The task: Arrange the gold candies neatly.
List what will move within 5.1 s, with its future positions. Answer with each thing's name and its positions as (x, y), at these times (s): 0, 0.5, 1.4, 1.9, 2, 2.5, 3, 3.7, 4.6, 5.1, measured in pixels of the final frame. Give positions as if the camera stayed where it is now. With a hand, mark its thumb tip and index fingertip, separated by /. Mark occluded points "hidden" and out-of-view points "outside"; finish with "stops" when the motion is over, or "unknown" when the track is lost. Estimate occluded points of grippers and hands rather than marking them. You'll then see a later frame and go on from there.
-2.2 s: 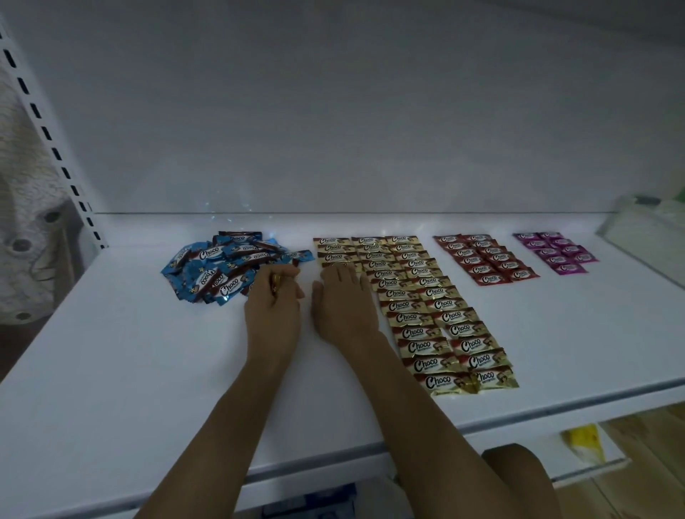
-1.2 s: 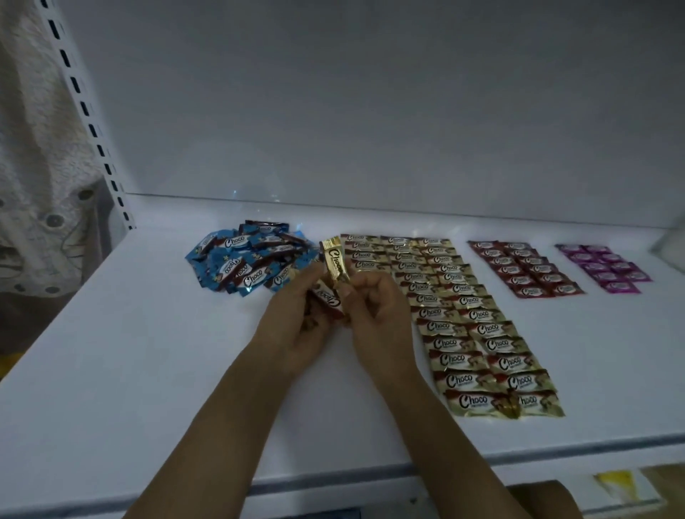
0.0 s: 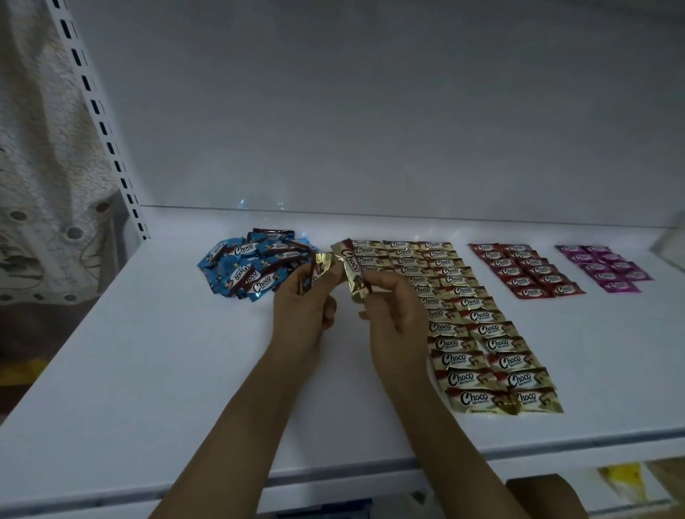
gold Choco candy: (351, 270) (378, 268) (360, 282) (352, 289) (351, 290) hidden hidden hidden (381, 282) (381, 282)
gold Choco candy: hidden hidden hidden hidden hidden (353, 274) (362, 275) (372, 282) (389, 292) (378, 289)
handful of gold candies: (318, 268) (333, 275) (350, 297) (323, 282) (323, 283) (322, 292) (321, 292) (334, 300) (320, 295) (325, 297)
left hand: (337, 268)/(338, 269) (352, 272)/(353, 277) (360, 296)/(347, 282) (327, 277)/(333, 267) (330, 274)/(327, 257) (342, 278)/(342, 270) (340, 274)/(351, 269) (351, 282)/(351, 279) (330, 279)/(334, 278) (339, 277)/(346, 286)
right hand: (368, 290)/(362, 275) (368, 284)/(371, 284) (371, 311)/(365, 293) (355, 301)/(355, 271) (353, 303)/(357, 277) (359, 306)/(357, 288) (375, 275)/(367, 271) (378, 281)/(386, 265) (348, 317)/(357, 299) (351, 311)/(362, 288)

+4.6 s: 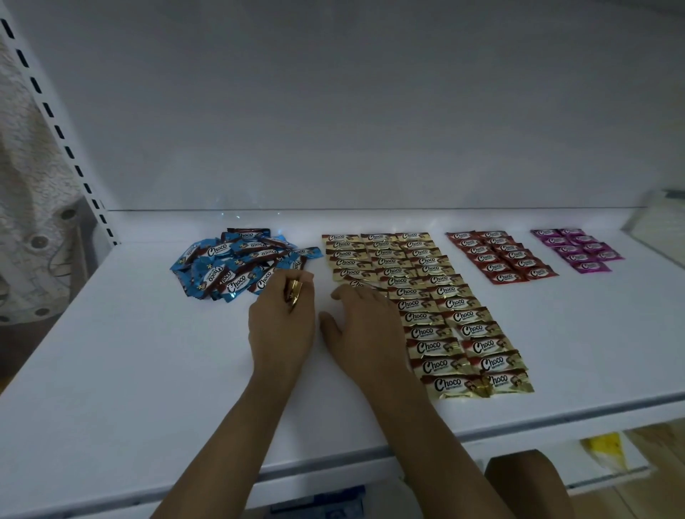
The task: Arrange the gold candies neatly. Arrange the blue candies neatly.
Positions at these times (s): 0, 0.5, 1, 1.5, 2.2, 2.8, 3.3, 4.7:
gold Choco candy: hidden hidden (297, 296) (336, 277) (312, 279) (333, 309) (342, 304) (366, 298)
left hand: (302, 275)/(307, 273) (311, 273)/(318, 281) (271, 257)/(320, 252) (316, 268)/(331, 267) (299, 271)/(301, 263) (276, 264)/(295, 264) (289, 267)/(299, 267) (239, 328)/(177, 248)
right hand: (323, 311)/(333, 293) (326, 306)/(338, 282) (294, 308)/(299, 294) (347, 283)/(344, 271) (330, 286)/(319, 285) (350, 332)/(341, 319) (353, 329)/(346, 313) (213, 247)/(248, 226)

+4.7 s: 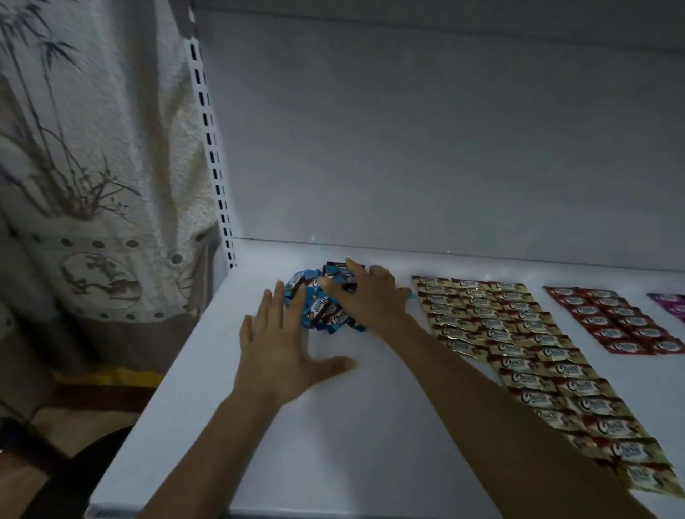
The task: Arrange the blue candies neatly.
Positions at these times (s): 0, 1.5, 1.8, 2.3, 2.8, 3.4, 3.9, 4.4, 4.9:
pile of blue candies: (330, 300) (319, 368) (318, 368) (298, 364) (295, 372) (277, 378) (321, 375) stops
handful of blue candies: hidden hidden hidden (258, 320) (252, 323) (238, 320) (299, 292) (331, 288) (323, 291)
blue Choco candy: hidden hidden hidden hidden hidden (269, 314) (334, 280) (377, 303) (354, 311)
left hand: (355, 365)/(295, 279) (338, 403)/(328, 324) (319, 369)/(324, 337) (275, 325)/(277, 302) (261, 313)/(265, 300) (242, 300)/(242, 292) (302, 268)/(310, 261) (332, 273)/(340, 265) (322, 268)/(329, 260)
right hand: (322, 280)/(348, 261) (326, 340)/(332, 310) (338, 339)/(326, 327) (337, 349)/(331, 331) (294, 341)/(316, 298) (262, 346)/(284, 331) (340, 285)/(334, 290) (377, 303)/(372, 289) (367, 306)/(360, 257)

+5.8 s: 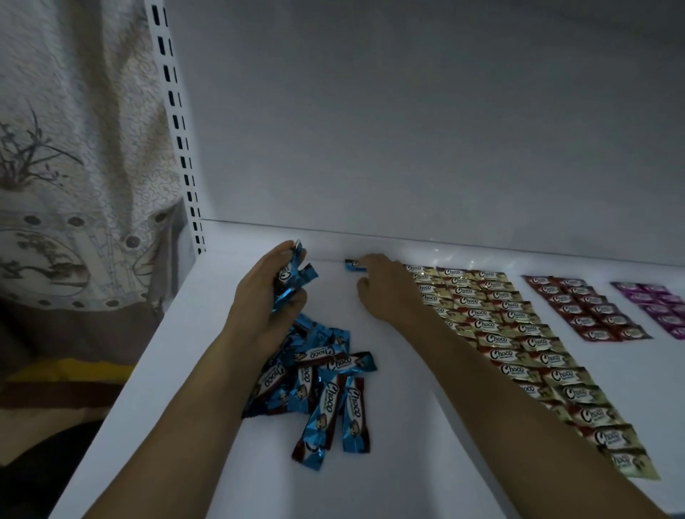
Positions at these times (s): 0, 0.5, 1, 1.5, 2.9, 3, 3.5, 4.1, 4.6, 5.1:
handful of blue candies: (292, 274) (281, 277) (279, 279) (279, 281) (315, 297) (317, 297) (292, 275) (280, 278) (281, 278) (305, 268)
blue Choco candy: hidden hidden (301, 269) (323, 260) (352, 271) (344, 271) (330, 305) (325, 262) stops
left hand: (292, 251)/(298, 244) (285, 252)/(298, 256) (284, 262)/(291, 265) (283, 254)/(296, 257) (332, 264)/(340, 272) (335, 269)/(338, 280) (299, 256)/(302, 257) (286, 245)/(288, 250) (284, 245)/(290, 250) (306, 249)/(314, 229)
right hand: (361, 273)/(358, 259) (293, 273)/(291, 269) (316, 259)/(314, 264) (339, 266)/(339, 250) (361, 264)/(341, 236) (351, 268)/(342, 241) (341, 288)/(331, 275) (300, 287)/(312, 261) (331, 272)/(337, 257) (343, 243)/(326, 262)

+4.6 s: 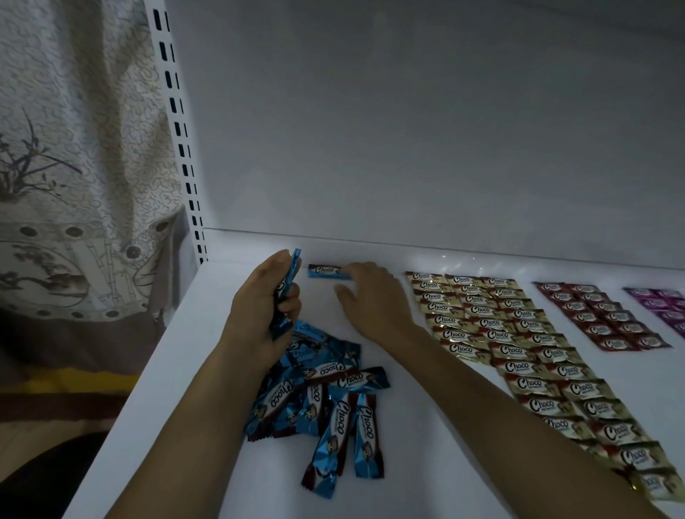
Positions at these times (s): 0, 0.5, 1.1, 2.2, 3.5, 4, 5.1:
handful of blue candies: (286, 289) (311, 279) (321, 292) (284, 296) (298, 273) (297, 269) (290, 268)
blue Choco candy: hidden hidden (367, 265) (322, 287) (328, 286) stops
left hand: (289, 254)/(295, 259) (312, 259)/(320, 238) (326, 266)/(342, 265) (284, 259)/(291, 253) (302, 264)/(309, 267) (299, 262)/(307, 265) (293, 266)/(301, 264)
right hand: (337, 281)/(343, 265) (350, 253)/(333, 271) (383, 265)/(381, 262) (337, 296)/(323, 280) (367, 305)/(362, 297) (392, 309)/(364, 300) (355, 297)/(337, 286)

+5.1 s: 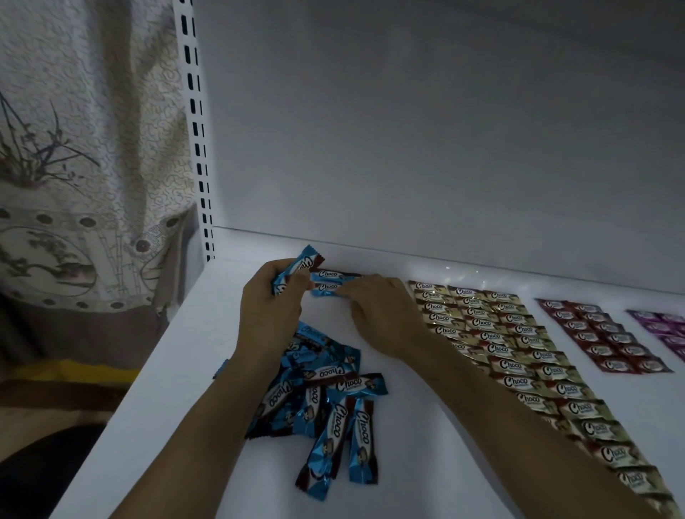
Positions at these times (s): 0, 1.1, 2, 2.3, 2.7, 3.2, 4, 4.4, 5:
handful of blue candies: (296, 271) (278, 285) (289, 292) hidden hidden hidden hidden hidden hidden
blue Choco candy: hidden (373, 313) (327, 298) hidden hidden hidden hidden hidden (338, 302)
blue Choco candy: hidden hidden hidden (324, 290) (330, 288) (346, 286) (363, 286) (357, 277) (363, 319)
left hand: (299, 268)/(308, 267) (301, 261)/(312, 274) (271, 270)/(280, 252) (303, 269)/(314, 268) (314, 268)/(316, 273) (345, 290)/(348, 295) (345, 281)/(357, 266) (332, 280)/(337, 281) (320, 276)/(326, 278)
right hand: (358, 303)/(341, 291) (371, 291)/(361, 289) (353, 316)/(340, 312) (348, 272)/(330, 283) (340, 291)/(336, 289) (354, 288)/(351, 287) (381, 282)/(370, 278) (379, 273)/(358, 277) (377, 312)/(364, 300)

